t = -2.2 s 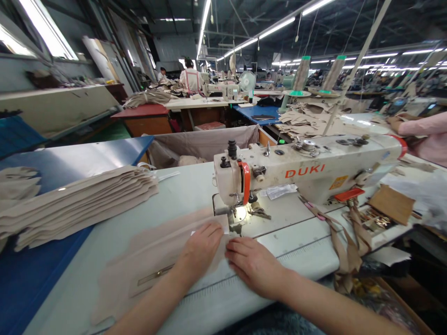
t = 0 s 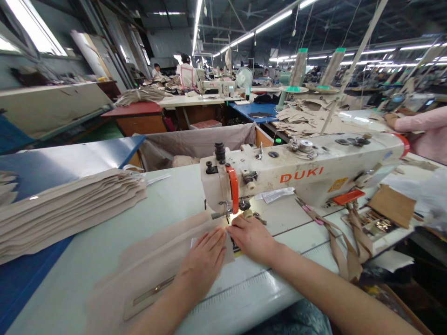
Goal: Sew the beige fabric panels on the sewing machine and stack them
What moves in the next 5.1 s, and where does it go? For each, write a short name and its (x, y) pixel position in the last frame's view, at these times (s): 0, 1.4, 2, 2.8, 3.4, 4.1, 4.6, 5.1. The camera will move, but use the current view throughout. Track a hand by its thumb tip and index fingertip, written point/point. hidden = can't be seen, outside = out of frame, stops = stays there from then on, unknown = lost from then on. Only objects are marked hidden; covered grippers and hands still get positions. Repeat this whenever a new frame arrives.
beige zippered fabric panel: (159, 277) (166, 263) (167, 255) outside (53, 203) stops
white satin label: (210, 240) (212, 229) (212, 222) (189, 302) hidden hidden hidden hidden
left hand: (222, 248)/(228, 234) (225, 236)/(231, 225) (223, 230)/(228, 221) outside/(144, 334) (78, 198)/(67, 190) outside unknown
right hand: (230, 235)/(231, 236) (232, 231)/(233, 234) (233, 231)/(236, 235) (233, 241)/(229, 244) (234, 242)/(228, 242) (233, 254)/(231, 242) (234, 251)/(231, 242) (233, 243)/(229, 244)

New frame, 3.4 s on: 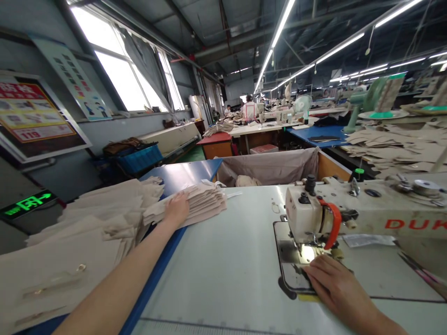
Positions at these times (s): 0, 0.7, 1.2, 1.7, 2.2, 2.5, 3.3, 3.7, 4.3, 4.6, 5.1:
beige zippered fabric panel: (47, 277) (34, 291) (35, 287) (152, 309) (229, 285) (228, 275) (237, 273) (235, 282) (235, 282) (237, 283) (239, 283)
white satin label: hidden hidden hidden hidden hidden hidden (359, 238) (286, 282) (274, 274) (276, 269) (279, 267)
left hand: (196, 196)/(192, 190) (99, 289)/(102, 283) (60, 287)/(70, 287) (202, 288)/(211, 281) (264, 275)/(268, 282) (270, 286)/(273, 259) (280, 280)/(279, 254) (301, 281)/(296, 270) (270, 273)/(272, 259) (287, 277)/(292, 278) (282, 267)/(290, 271)
right hand: (312, 273)/(303, 270) (312, 287)/(306, 272) (312, 284)/(306, 272) (311, 274)/(303, 273) (307, 269)/(305, 275) (345, 245)/(340, 249) (369, 242)/(366, 245) (298, 287)/(298, 291) (287, 270)/(292, 271) (284, 266)/(290, 266) (300, 317)/(291, 302)

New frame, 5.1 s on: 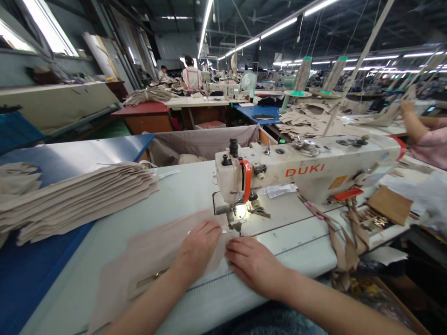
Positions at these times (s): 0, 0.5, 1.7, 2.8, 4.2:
beige zippered fabric panel: (165, 266) (164, 265) (162, 266) (178, 247) (165, 273)
white satin label: (213, 235) (211, 235) (209, 235) (220, 220) (207, 238)
left hand: (215, 234)/(224, 236) (216, 237)/(225, 235) (219, 247)/(228, 232) (230, 230)/(235, 218) (203, 255)/(198, 223)
right hand: (228, 269)/(222, 260) (229, 266)/(223, 260) (230, 238)/(229, 237) (238, 220)/(238, 223) (238, 228)/(236, 231)

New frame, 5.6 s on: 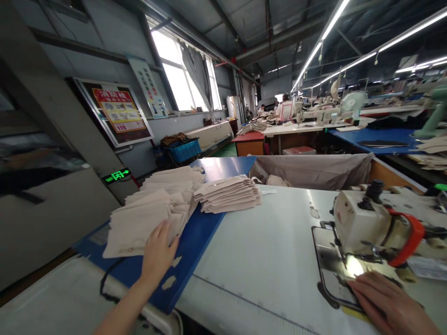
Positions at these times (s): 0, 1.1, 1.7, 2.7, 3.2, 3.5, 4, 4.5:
beige zippered fabric panel: (138, 229) (241, 265) (261, 256) (265, 260) (262, 260) (265, 260) (270, 264) (272, 261)
left hand: (178, 233)/(176, 223) (283, 279)/(281, 285) (297, 282)/(298, 257) (264, 288)/(265, 259) (250, 281)/(250, 260) (249, 268)/(253, 262) (313, 279)/(314, 258) (313, 280)/(312, 257)
right hand: (358, 299)/(348, 285) (355, 286)/(345, 286) outside/(442, 263) outside (321, 294)/(314, 278) unknown

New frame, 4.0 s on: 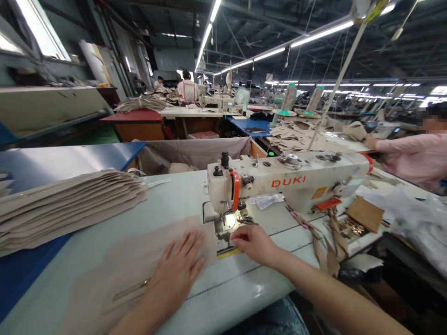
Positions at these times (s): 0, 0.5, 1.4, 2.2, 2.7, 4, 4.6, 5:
beige zippered fabric panel: (145, 277) (149, 272) (147, 269) (147, 276) (147, 276) (150, 273) (154, 271) (146, 279)
white satin label: hidden hidden (266, 210) (242, 243) (212, 259) (184, 258) (183, 261) (195, 243)
white satin label: hidden hidden hidden (240, 245) (198, 261) (185, 248) (186, 244) (164, 264)
left hand: (201, 258)/(205, 237) (201, 259)/(203, 237) (200, 259)/(202, 238) (238, 255)/(235, 237) (207, 266)/(209, 251) (176, 255)/(189, 254) (181, 247)/(187, 250) (199, 243)/(204, 247)
right hand: (237, 241)/(233, 243) (269, 202)/(268, 204) (274, 208)/(272, 210) (259, 239)/(258, 244) (222, 254)/(223, 246) (214, 262)/(205, 260) (197, 290)/(189, 270) (213, 273)/(206, 259)

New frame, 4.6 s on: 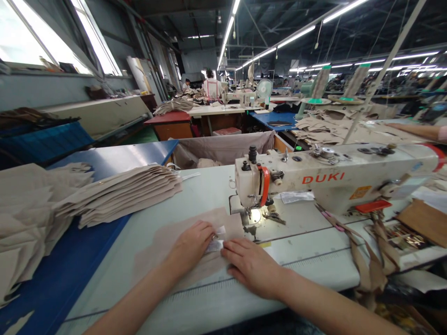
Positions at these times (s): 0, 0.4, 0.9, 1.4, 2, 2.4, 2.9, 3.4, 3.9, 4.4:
beige zippered fabric panel: (190, 251) (184, 256) (187, 256) (188, 254) (189, 254) (187, 255) (195, 248) (200, 240) stops
white satin label: (213, 246) (222, 231) (226, 233) (227, 233) (228, 232) (226, 231) (232, 225) (235, 220) stops
white satin label: (215, 232) (198, 246) stops
left hand: (211, 233)/(216, 237) (226, 232)/(231, 235) (232, 236)/(235, 239) (232, 237)/(236, 240) (233, 235)/(239, 236) (233, 240)/(240, 235) (242, 237)/(249, 226) (245, 229)/(253, 221) stops
right hand: (226, 273)/(218, 254) (240, 261)/(232, 247) (242, 263)/(236, 251) (242, 263)/(236, 250) (243, 260)/(237, 250) (245, 237)/(242, 234) (251, 230)/(250, 232) (253, 223)/(253, 226) stops

